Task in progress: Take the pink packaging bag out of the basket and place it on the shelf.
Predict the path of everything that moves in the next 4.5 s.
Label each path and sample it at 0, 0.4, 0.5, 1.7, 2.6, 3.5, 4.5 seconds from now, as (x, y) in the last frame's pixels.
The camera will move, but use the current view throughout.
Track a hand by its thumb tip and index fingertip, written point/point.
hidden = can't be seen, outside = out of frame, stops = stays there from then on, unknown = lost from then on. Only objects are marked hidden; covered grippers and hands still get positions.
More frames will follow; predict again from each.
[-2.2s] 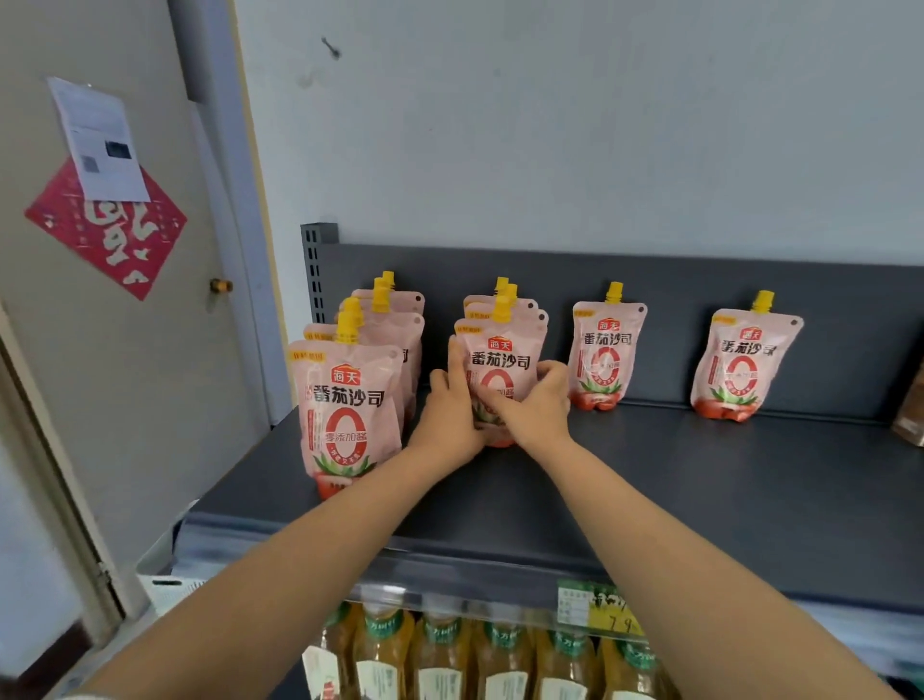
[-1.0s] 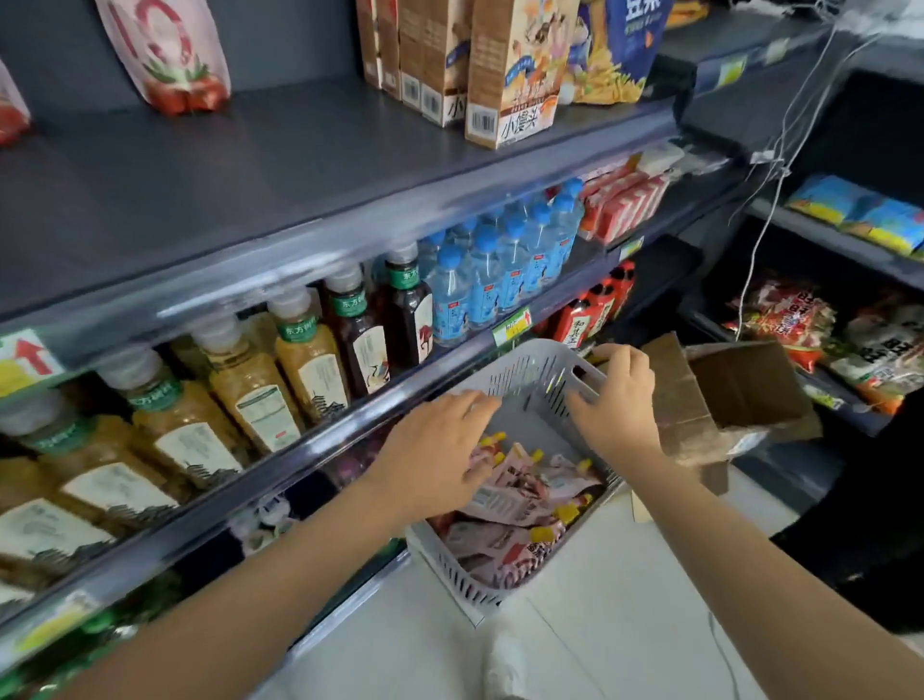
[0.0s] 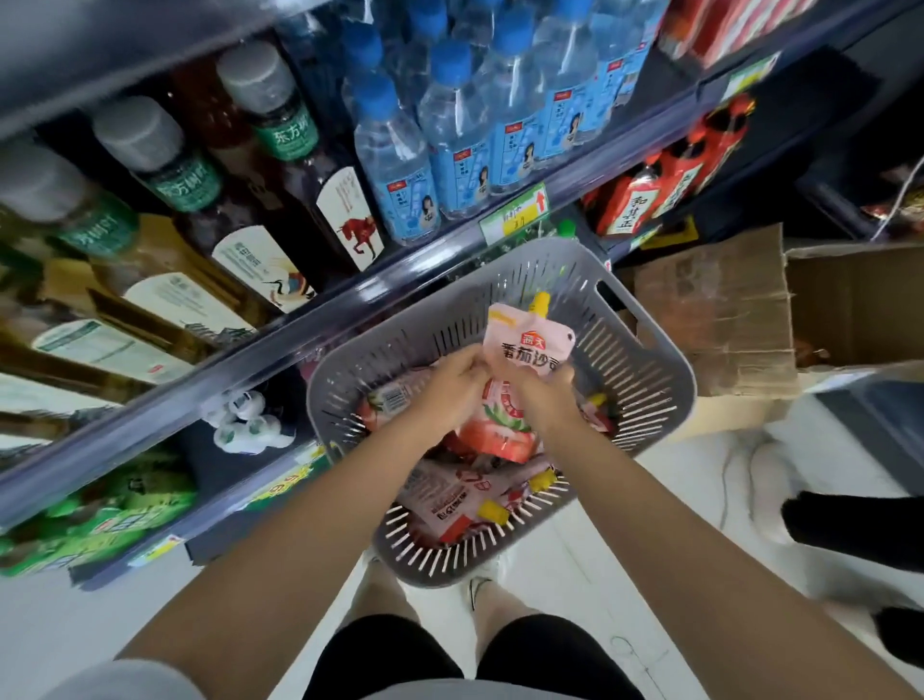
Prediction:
pink ketchup pouch: (513, 382) (516, 400) (517, 397) (562, 400) (559, 407) (558, 381) hidden
pink ketchup pouch: hidden hidden hidden (475, 404) (468, 404) (464, 387) hidden
left hand: (493, 358)/(507, 359) (494, 399)/(511, 350) (482, 422)/(495, 363) (492, 449)/(471, 385) (470, 440)/(473, 369) (487, 454)/(428, 348) unknown
right hand: (485, 350)/(544, 366) (484, 338)/(478, 375) (504, 344)/(489, 378) (533, 346)/(557, 354) (526, 363)/(542, 365) (501, 377)/(551, 366) unknown

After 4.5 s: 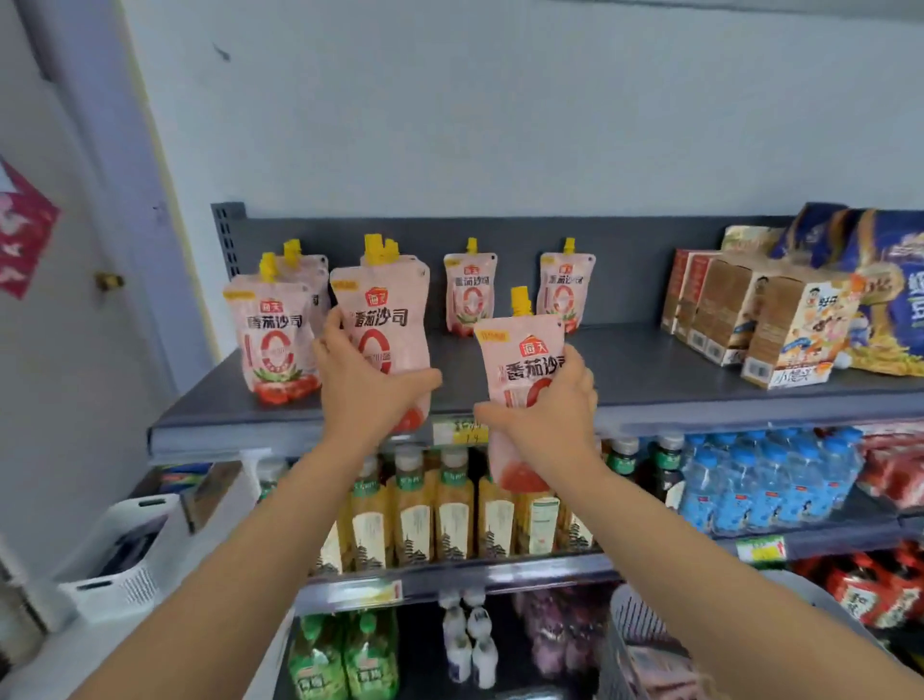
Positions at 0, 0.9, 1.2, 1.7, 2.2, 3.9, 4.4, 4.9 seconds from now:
pink ketchup pouch: (523, 397) (468, 328) (461, 331) (396, 324) (387, 330) hidden hidden hidden
pink ketchup pouch: (383, 339) (399, 316) (377, 286) (377, 286) (377, 286) hidden hidden hidden
pink ketchup pouch: hidden hidden hidden hidden hidden (680, 677) (713, 661) (700, 688)
left hand: (440, 374)/(343, 306) (435, 331)/(368, 302) (406, 338)/(350, 300) (366, 344)/(368, 319) (348, 368)/(348, 303) (656, 693)/(672, 646) (708, 670)/(706, 653) (673, 656)/(677, 667)
right hand: (477, 406)/(554, 340) (433, 344)/(487, 290) (419, 341)/(491, 292) (345, 335)/(432, 294) (378, 341)/(439, 290) outside unknown

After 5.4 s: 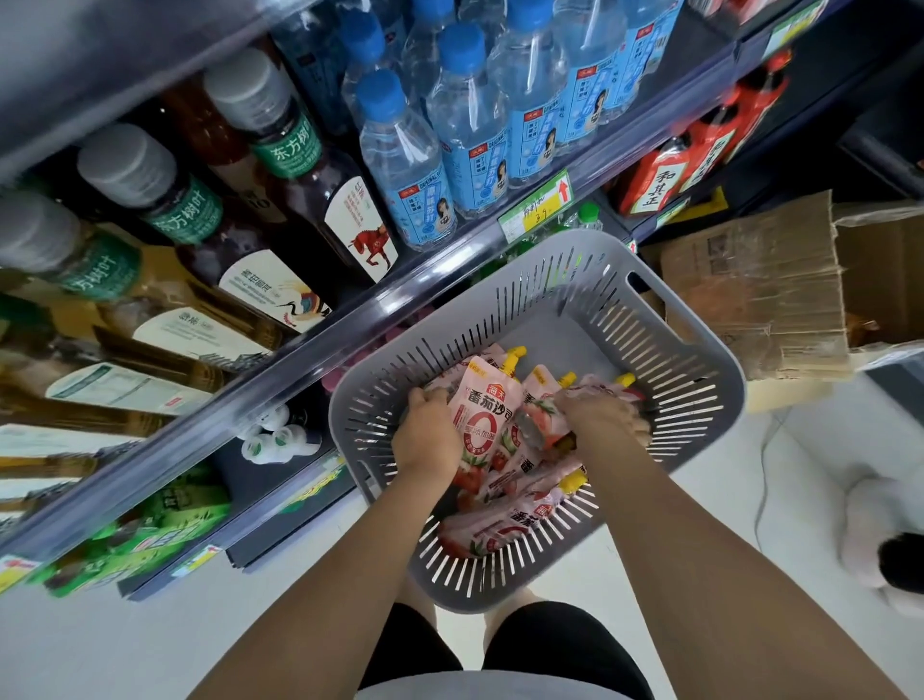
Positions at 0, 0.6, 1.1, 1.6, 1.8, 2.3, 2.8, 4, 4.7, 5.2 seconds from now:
pink ketchup pouch: (481, 419) (484, 412) (482, 412) (496, 405) (498, 408) (488, 402) (239, 495) hidden outside hidden
pink ketchup pouch: (592, 404) (560, 372) (560, 372) (567, 381) (570, 383) (589, 371) (543, 361) hidden outside outside
left hand: (451, 417)/(447, 393) (482, 430)/(466, 380) (473, 451)/(459, 382) (498, 464)/(473, 382) (500, 479)/(477, 380) (507, 465)/(460, 360) (384, 541)/(187, 364) unknown
right hand: (562, 393)/(624, 416) (547, 375)/(551, 378) (529, 374)/(585, 357) (532, 378)/(609, 359) (521, 382)/(591, 370) (544, 371)/(637, 357) (465, 374)/(624, 332) unknown

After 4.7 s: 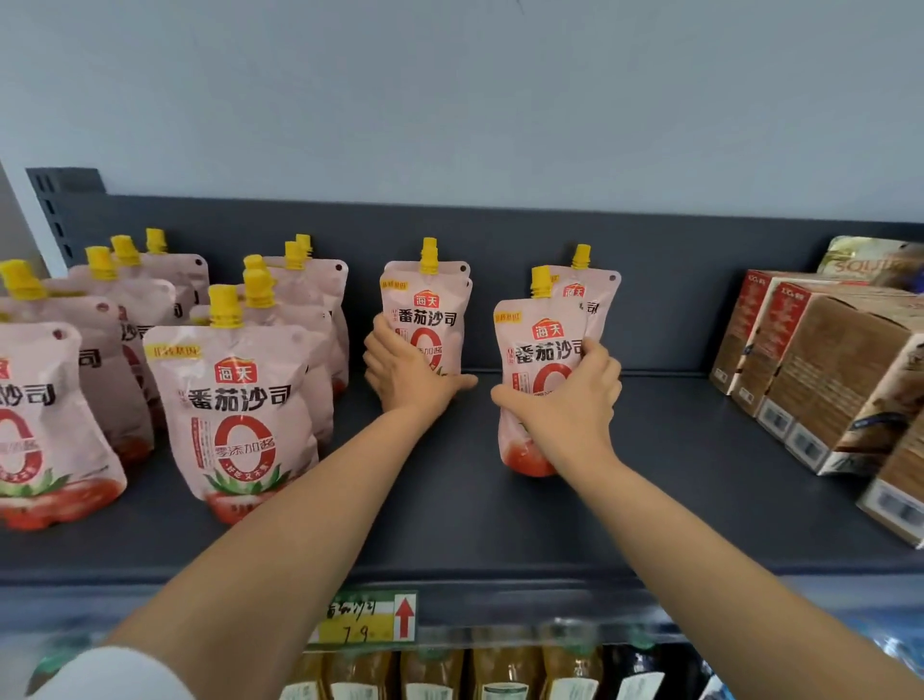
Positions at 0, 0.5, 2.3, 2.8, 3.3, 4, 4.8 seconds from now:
pink ketchup pouch: (424, 329) (408, 289) stops
pink ketchup pouch: (539, 382) (442, 350) hidden hidden hidden hidden hidden
left hand: (475, 371)/(379, 314) (405, 420)/(356, 346) outside unknown
right hand: (492, 386)/(578, 334) (386, 353)/(474, 326) outside outside outside outside outside

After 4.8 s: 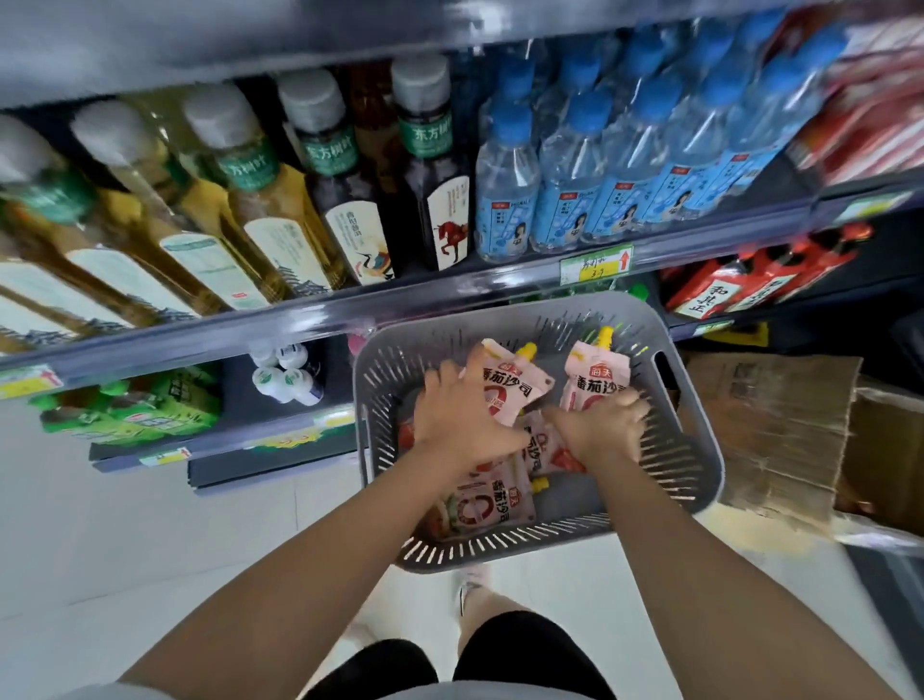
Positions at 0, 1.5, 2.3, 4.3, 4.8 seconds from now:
pink ketchup pouch: (498, 393) outside outside stops
pink ketchup pouch: (589, 401) hidden outside hidden hidden
left hand: (528, 431)/(479, 343) outside unknown

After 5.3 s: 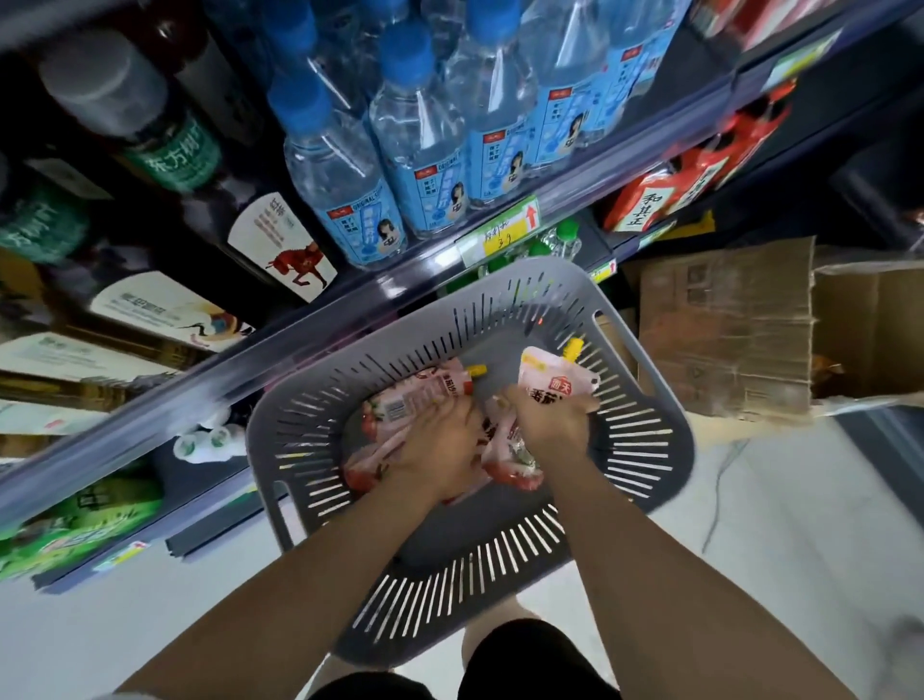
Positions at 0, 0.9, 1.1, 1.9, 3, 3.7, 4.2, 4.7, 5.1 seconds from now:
pink ketchup pouch: (469, 447) (509, 472) (513, 474) hidden hidden hidden hidden hidden hidden
pink ketchup pouch: (537, 416) (559, 418) (568, 429) hidden hidden hidden hidden hidden hidden
left hand: (490, 454)/(485, 400) (504, 518)/(527, 443) (508, 520)/(536, 421) unknown
right hand: (500, 386)/(569, 404) (528, 392)/(545, 389) (530, 392)/(554, 390) unknown

